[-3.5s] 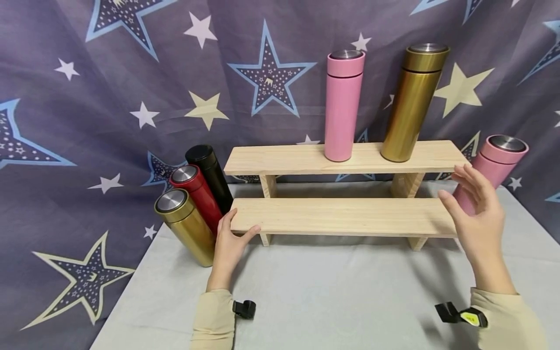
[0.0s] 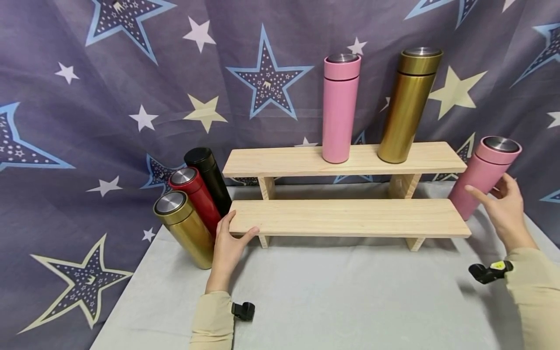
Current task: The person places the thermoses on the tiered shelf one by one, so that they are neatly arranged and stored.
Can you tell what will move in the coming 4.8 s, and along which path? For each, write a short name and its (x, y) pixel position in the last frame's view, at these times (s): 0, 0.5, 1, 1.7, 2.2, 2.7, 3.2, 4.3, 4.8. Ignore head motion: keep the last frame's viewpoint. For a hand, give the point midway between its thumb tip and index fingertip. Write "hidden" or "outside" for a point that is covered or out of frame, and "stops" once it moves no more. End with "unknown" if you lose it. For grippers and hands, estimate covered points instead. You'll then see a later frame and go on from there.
pink thermos: (482, 178) (483, 178) (483, 178) (502, 170) (512, 165) (508, 164) (482, 164) (383, 163) (344, 163)
right hand: (470, 177) (468, 176) (470, 177) (494, 171) (506, 169) (501, 168) (468, 168) (373, 165) (336, 164)

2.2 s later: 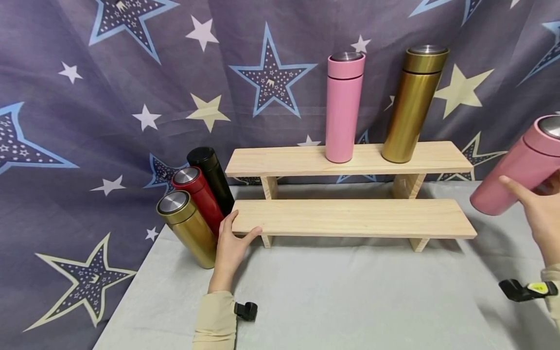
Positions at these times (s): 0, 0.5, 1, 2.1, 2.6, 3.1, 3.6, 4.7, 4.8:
pink thermos: (521, 165) (517, 164) (491, 164) (387, 163) (347, 162) (325, 161) (310, 157) (286, 132) (286, 129)
right hand: (513, 169) (508, 168) (474, 168) (377, 165) (340, 164) (317, 161) (304, 157) (282, 131) (281, 128)

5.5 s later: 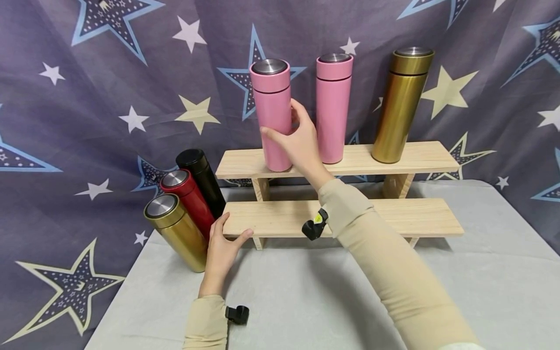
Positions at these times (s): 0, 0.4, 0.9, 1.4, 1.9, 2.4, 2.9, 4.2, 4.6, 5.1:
right hand: (268, 113) (266, 111) (268, 112) (266, 111) (272, 115) (297, 140) (330, 166) (424, 196) (441, 199) (443, 205)

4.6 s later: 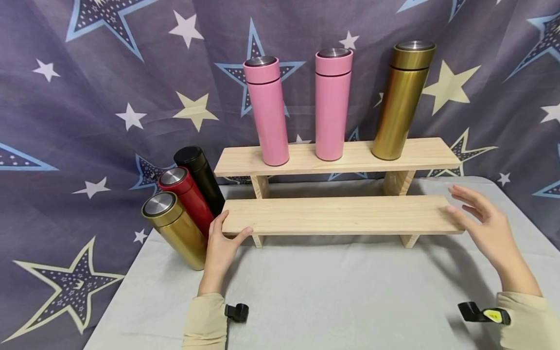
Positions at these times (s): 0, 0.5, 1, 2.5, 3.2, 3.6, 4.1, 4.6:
right hand: (442, 196) (443, 202) (439, 209) stops

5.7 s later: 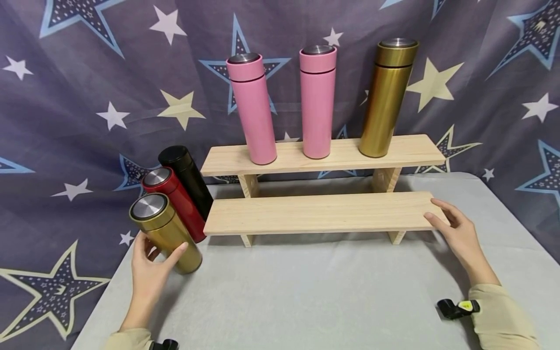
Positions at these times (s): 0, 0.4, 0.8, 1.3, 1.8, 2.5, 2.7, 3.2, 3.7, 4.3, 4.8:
gold thermos: (167, 232) (165, 228) (174, 224) (196, 213) (226, 208) (263, 197) (278, 194) (318, 183) (345, 175) (366, 174) (380, 172)
left hand: (168, 235) (166, 232) (176, 228) (197, 219) (225, 212) (262, 202) (276, 198) (313, 188) (338, 179) (359, 175) (372, 173)

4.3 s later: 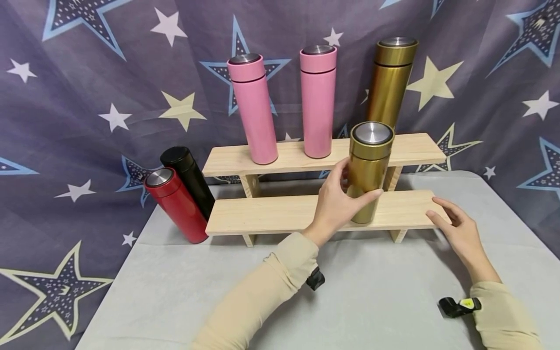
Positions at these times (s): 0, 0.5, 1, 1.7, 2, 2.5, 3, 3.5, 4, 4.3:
gold thermos: (367, 173) (381, 171) stops
left hand: (360, 174) (373, 171) (373, 169) (378, 169) (377, 169) (368, 176) (347, 183) (310, 192) (268, 200) (246, 205)

